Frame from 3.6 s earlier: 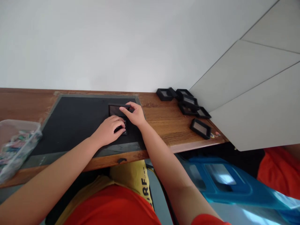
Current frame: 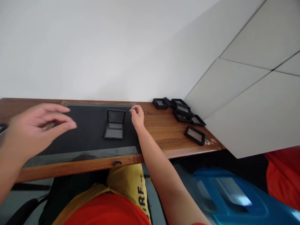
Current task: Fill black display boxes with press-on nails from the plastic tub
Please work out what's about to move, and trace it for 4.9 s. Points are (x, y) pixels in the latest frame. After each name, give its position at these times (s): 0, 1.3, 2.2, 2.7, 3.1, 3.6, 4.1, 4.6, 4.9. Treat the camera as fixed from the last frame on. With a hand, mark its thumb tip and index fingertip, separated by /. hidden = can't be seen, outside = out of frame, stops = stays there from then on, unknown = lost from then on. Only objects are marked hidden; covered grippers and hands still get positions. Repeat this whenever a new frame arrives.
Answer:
teal press-on nail: hidden hidden (109, 124) (108, 124) (108, 124) (107, 121) (106, 118) stops
right hand: (131, 110)/(132, 109) (112, 124)/(114, 120) (109, 126)/(108, 119) (109, 126)/(109, 120) (109, 126)/(107, 119) (108, 128)/(106, 118) (115, 123)/(113, 116) (115, 120)/(119, 116) (114, 121)/(117, 116)

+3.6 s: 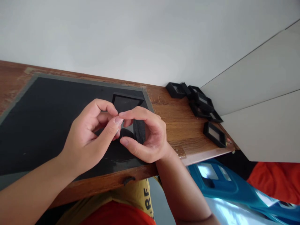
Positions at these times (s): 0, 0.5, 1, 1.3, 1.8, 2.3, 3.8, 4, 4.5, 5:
teal press-on nail: (115, 120) (111, 112) (109, 106) (111, 108) (114, 115) (116, 121) (116, 122) (112, 120) stops
left hand: (121, 118)/(116, 118) (119, 114)/(114, 114) (114, 109)/(108, 102) (116, 111)/(113, 106) (119, 121)/(121, 118) (119, 126)/(119, 122) (118, 125)/(119, 120) (115, 122)/(116, 118) (113, 120)/(111, 118) (112, 121)/(112, 121)
right hand: (120, 140)/(119, 121) (133, 129)/(131, 117) (132, 123)/(141, 114) (128, 123)/(135, 113) (133, 119)/(144, 114) (180, 126)/(168, 123) (168, 138)/(167, 121) (169, 138)/(165, 122) (171, 136)/(164, 118) (172, 137)/(165, 119)

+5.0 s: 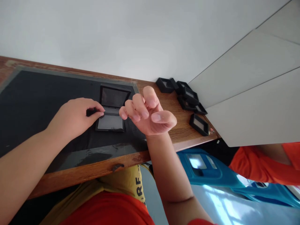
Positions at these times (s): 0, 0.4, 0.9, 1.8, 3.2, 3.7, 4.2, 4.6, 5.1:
gray press-on nail: hidden hidden hidden hidden hidden hidden (66, 99) (105, 106) (108, 109)
right hand: (152, 117)/(149, 105) (132, 116)/(136, 109) (108, 119)/(107, 113) (105, 117)/(105, 114) (156, 85)/(122, 102) (147, 86)/(123, 104) (115, 102)/(118, 115) (106, 110)/(111, 110) (102, 113)/(109, 113)

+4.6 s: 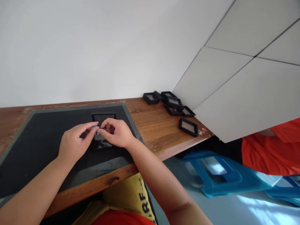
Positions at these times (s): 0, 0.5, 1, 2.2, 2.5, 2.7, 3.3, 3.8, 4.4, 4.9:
gray press-on nail: (96, 128) (98, 130) (99, 132) (106, 133) (105, 133) (105, 133) (104, 134) (103, 133) (101, 133) (101, 132)
glittery press-on nail: hidden hidden hidden (87, 124) (77, 123) (74, 122) (65, 127) (67, 124) (77, 143) (77, 143)
left hand: (95, 128)/(97, 124) (97, 131)/(100, 127) (98, 131)/(100, 128) (90, 125)/(90, 123) (84, 124)/(82, 123) (82, 124)/(78, 121) (75, 119)/(67, 122) (74, 117)/(66, 123) (73, 124)/(72, 121) (75, 124)/(73, 122)
right hand: (97, 131)/(101, 130) (93, 134)/(100, 132) (93, 136)/(100, 134) (105, 132)/(109, 134) (106, 132)/(107, 134) (106, 133)/(106, 134) (105, 135)/(106, 134) (103, 134)/(106, 135) (101, 131)/(103, 132) (104, 131)/(103, 131)

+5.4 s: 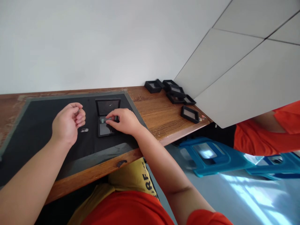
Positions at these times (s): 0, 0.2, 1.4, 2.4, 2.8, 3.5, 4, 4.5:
glittery press-on nail: (85, 130) (85, 130) hidden hidden hidden (84, 131) (89, 120) (103, 121)
left hand: (82, 111)/(80, 107) (85, 109)/(81, 106) (96, 109)/(91, 110) (103, 115)/(99, 108) (103, 115)/(99, 108) (88, 130)/(81, 126) (89, 121)/(87, 122) (102, 122)/(98, 122)
right hand: (107, 121)/(106, 119) (110, 119)/(110, 117) (105, 119)/(103, 111) (102, 118)/(105, 117) (102, 122)/(101, 116) (112, 122)/(111, 118) (108, 120)/(109, 116) (104, 123)/(103, 122)

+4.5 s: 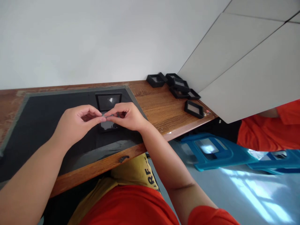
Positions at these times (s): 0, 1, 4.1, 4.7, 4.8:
glittery press-on nail: (104, 117) (116, 114) hidden hidden hidden
left hand: (104, 117)/(100, 118) (92, 109)/(91, 109) (88, 116)/(83, 110) (102, 113)/(107, 114) (104, 113)/(109, 114)
right hand: (106, 119)/(104, 117) (120, 117)/(117, 114) (114, 113)/(114, 110) (108, 119)/(108, 114) (108, 118)/(108, 116)

